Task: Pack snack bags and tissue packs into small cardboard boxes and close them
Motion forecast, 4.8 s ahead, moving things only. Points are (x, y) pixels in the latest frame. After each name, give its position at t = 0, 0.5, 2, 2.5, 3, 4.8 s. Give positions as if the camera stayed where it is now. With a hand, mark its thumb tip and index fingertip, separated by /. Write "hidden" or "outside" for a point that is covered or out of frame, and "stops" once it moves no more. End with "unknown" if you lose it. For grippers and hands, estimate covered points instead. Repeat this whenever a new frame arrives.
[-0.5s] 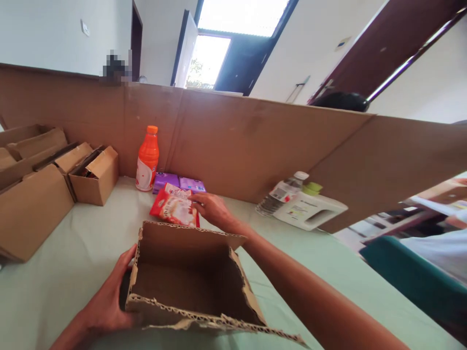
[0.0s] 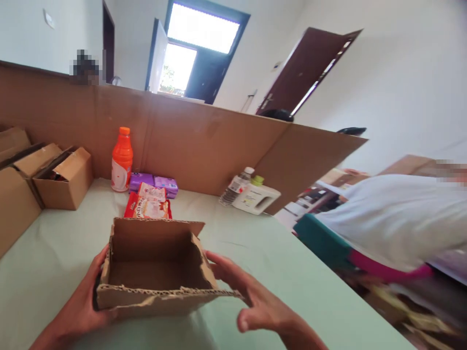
large open cardboard box: hidden (188, 265) hidden hidden hidden (239, 232)
small cardboard box: (64, 179) (64, 179) (64, 179) (69, 183) (65, 210) (50, 202)
red and gold clear snack bag: hidden hidden hidden hidden (72, 197) (164, 180)
right hand: (241, 325)/(202, 254) (217, 272)/(203, 267) (148, 292)/(139, 277) unknown

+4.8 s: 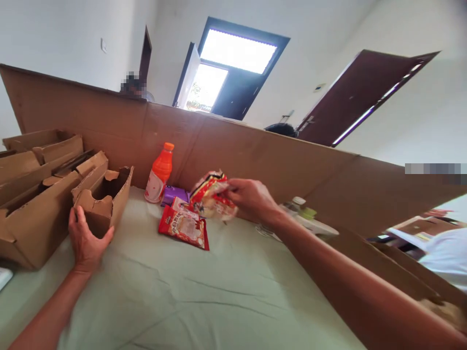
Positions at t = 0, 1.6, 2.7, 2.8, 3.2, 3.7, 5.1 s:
red and gold clear snack bag: (212, 196) (188, 184) stops
red snack bag with pale picture: hidden hidden (184, 201) (183, 203) (167, 204) stops
left hand: (112, 226)/(80, 205) (109, 238)/(82, 221) (107, 226)/(77, 208) (107, 226)/(77, 209) (106, 231)/(79, 214) (106, 235)/(81, 218) (106, 226)/(78, 209)

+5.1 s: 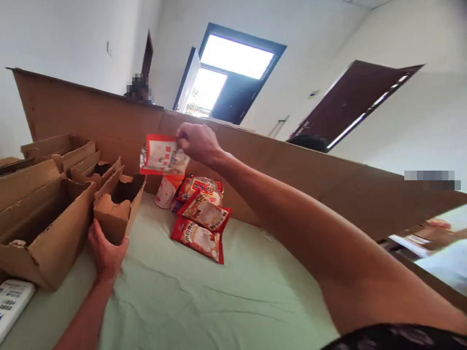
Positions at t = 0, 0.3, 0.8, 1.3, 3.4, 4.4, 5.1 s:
small cardboard box: (120, 204) (118, 201) (120, 201) (122, 208) (120, 204) (122, 204) (123, 215)
white snack pouch with red trim: (165, 156) (221, 207) (222, 220) (226, 262) stops
purple tissue pack: hidden hidden hidden hidden (146, 146) (244, 230) (244, 230)
left hand: (123, 233)/(95, 217) (124, 232)/(92, 215) (125, 231)/(91, 213) (121, 238)/(94, 221) (124, 233)/(95, 216) (121, 236)/(93, 218) (122, 245)/(98, 228)
right hand: (181, 139)/(176, 139) (241, 194)/(235, 194) (241, 214)/(234, 213) (215, 206)/(210, 207) (162, 162)/(167, 147) (245, 206)/(246, 210) (66, 159)/(65, 165)

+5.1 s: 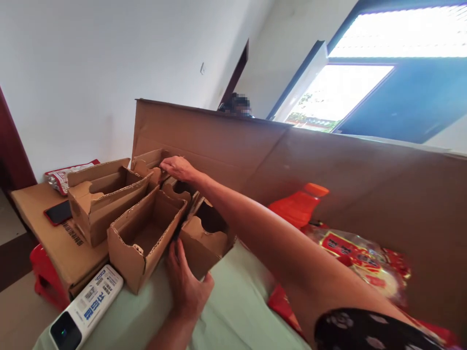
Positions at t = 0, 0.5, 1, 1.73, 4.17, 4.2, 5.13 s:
small cardboard box: (207, 236) (202, 241) (210, 243) (206, 222) (208, 303) (213, 315) hidden
left hand: (199, 271)/(178, 241) (200, 273)/(179, 240) (201, 273)/(180, 240) (205, 258)/(178, 228) outside/(161, 292) outside/(161, 292) unknown
right hand: (163, 165)/(159, 170) (156, 179)/(156, 175) (157, 171)/(160, 167) unknown

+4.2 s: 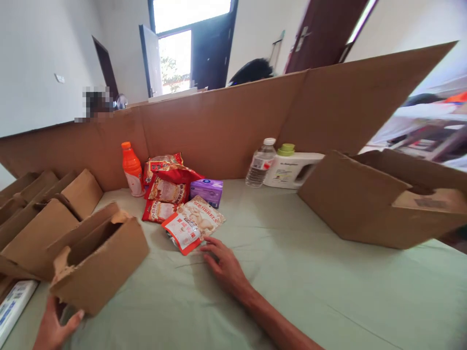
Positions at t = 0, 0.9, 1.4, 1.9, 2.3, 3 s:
small cardboard box: (101, 261) hidden hidden hidden (202, 289) (174, 228)
white snack pouch with red trim: (193, 225) (198, 226) (200, 230) (208, 231) (214, 232) (306, 279)
right hand: (206, 254)/(200, 251) (208, 217)/(193, 209) (196, 212)/(187, 207) unknown

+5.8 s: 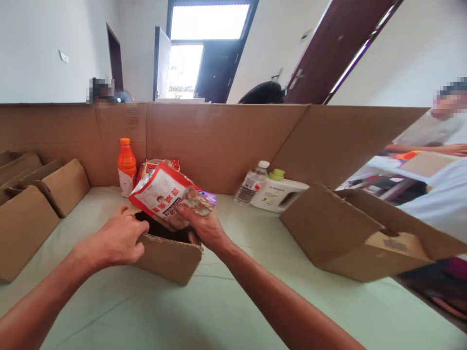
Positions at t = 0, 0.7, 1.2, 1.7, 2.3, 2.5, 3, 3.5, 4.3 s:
large open cardboard box: (350, 235) (350, 235) (350, 235) (350, 235) (350, 235) (350, 235) (350, 235) (350, 235) (370, 287)
small cardboard box: (166, 248) (162, 244) (167, 240) (171, 242) (176, 245) (178, 245) (174, 244) (175, 241) (176, 246)
white snack pouch with red trim: (171, 198) (156, 218) (159, 227) (159, 233) (167, 238) (167, 238) hidden hidden hidden
left hand: (134, 245)/(141, 247) (128, 242)/(131, 245) (129, 244)/(135, 247) (130, 246)/(136, 247) (141, 249)/(150, 253) (146, 245)/(150, 241) (147, 233)/(141, 207) (147, 235)/(156, 224) (149, 236)/(153, 224)
right hand: (179, 207)/(178, 202) (171, 217)/(172, 220) (174, 233)/(175, 232) (175, 244)/(183, 232) (221, 243)/(205, 242) (224, 259)/(206, 242) (204, 225)/(196, 218) (306, 214)/(314, 197) (431, 301)/(410, 287)

